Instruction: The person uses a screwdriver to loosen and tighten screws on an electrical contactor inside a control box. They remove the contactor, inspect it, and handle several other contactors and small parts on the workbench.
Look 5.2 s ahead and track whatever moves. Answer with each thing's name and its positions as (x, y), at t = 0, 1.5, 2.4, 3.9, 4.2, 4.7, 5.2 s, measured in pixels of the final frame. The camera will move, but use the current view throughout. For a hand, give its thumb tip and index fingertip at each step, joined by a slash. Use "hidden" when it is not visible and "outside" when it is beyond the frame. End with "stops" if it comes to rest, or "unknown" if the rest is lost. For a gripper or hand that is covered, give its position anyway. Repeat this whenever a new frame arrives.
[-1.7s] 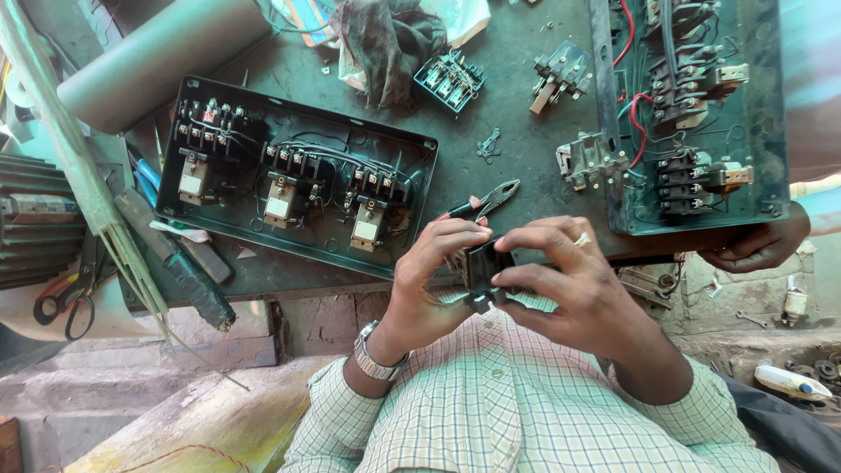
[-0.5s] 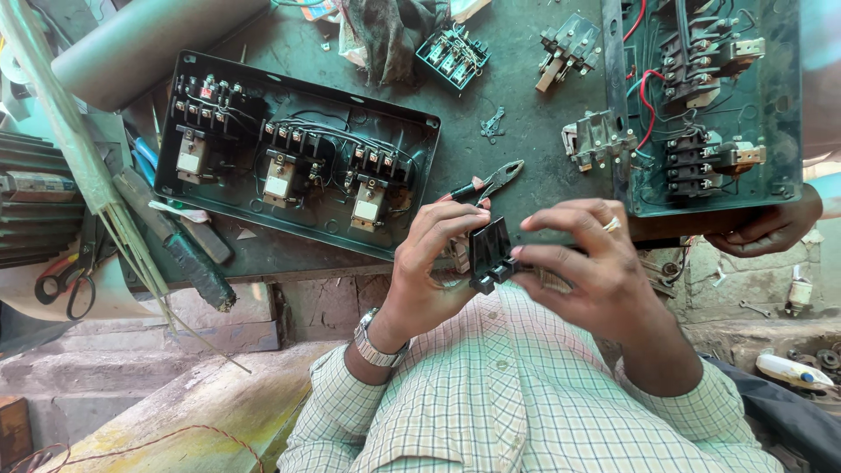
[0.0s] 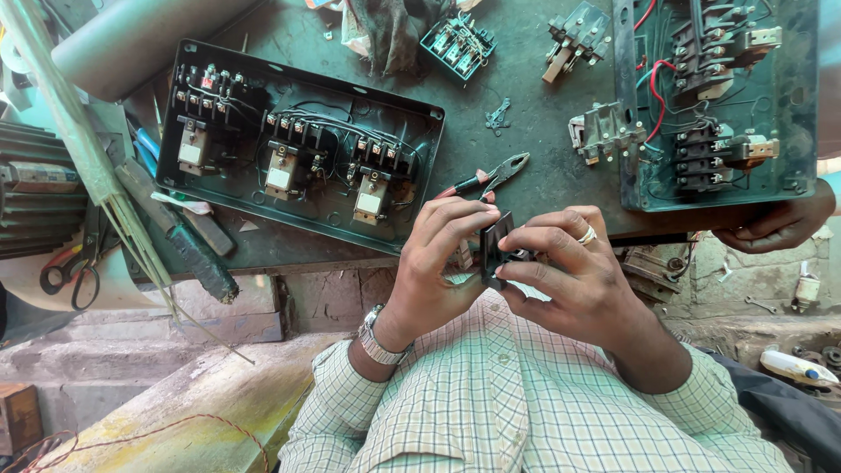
left hand: (498, 267)/(496, 215) (486, 278)/(476, 221) (501, 219)/(480, 168) (503, 171)/(469, 138) (504, 168)/(471, 134) stops
right hand: (502, 289)/(506, 274) (518, 275)/(518, 251) (654, 129)/(670, 109) outside outside outside outside

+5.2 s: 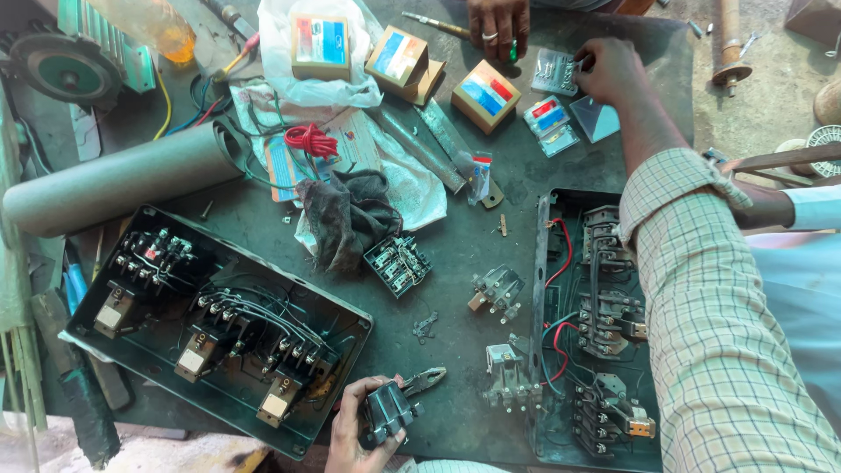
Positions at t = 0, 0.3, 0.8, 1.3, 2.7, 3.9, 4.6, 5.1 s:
small brass contact strip: hidden hidden hidden hidden (533, 194) (524, 225) stops
left hand: (401, 428)/(379, 381) (401, 424)/(380, 378) (400, 426)/(379, 379) (401, 429)/(382, 381) (400, 428)/(382, 380) (398, 431)/(379, 382) (395, 440)/(376, 391) (393, 471)/(373, 424)
right hand: (568, 73)/(570, 54) (563, 77)/(567, 55) (566, 65)/(575, 58) (579, 91)/(579, 78) (565, 125)/(557, 119) (555, 83)/(559, 61) (571, 68)/(579, 66) (523, 206)/(515, 210)

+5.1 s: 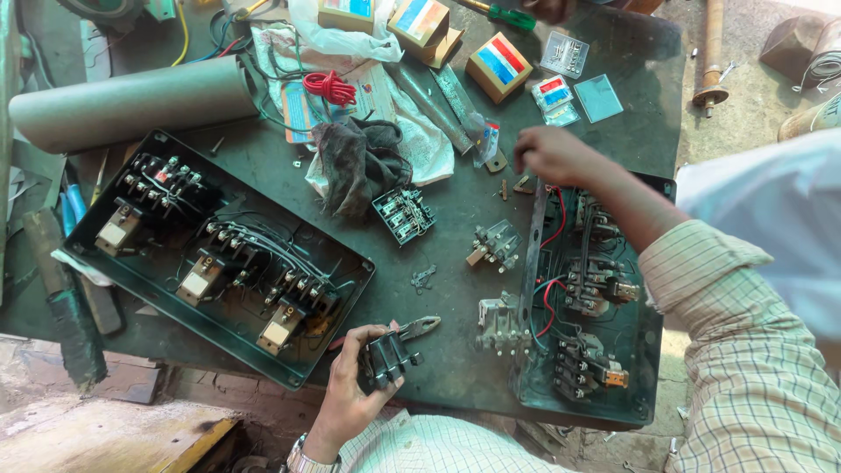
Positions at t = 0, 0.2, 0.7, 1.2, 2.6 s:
small brass contact strip: (505, 189) (505, 189) hidden hidden (441, 361)
left hand: (399, 379)/(384, 335) (395, 398)/(379, 352) (380, 421)/(363, 374) (375, 427)/(357, 379) (393, 410)/(392, 373)
right hand: (531, 159)/(523, 164) (524, 191)/(525, 180) (509, 197)/(511, 187) (508, 199)/(500, 191) (437, 381)/(446, 380)

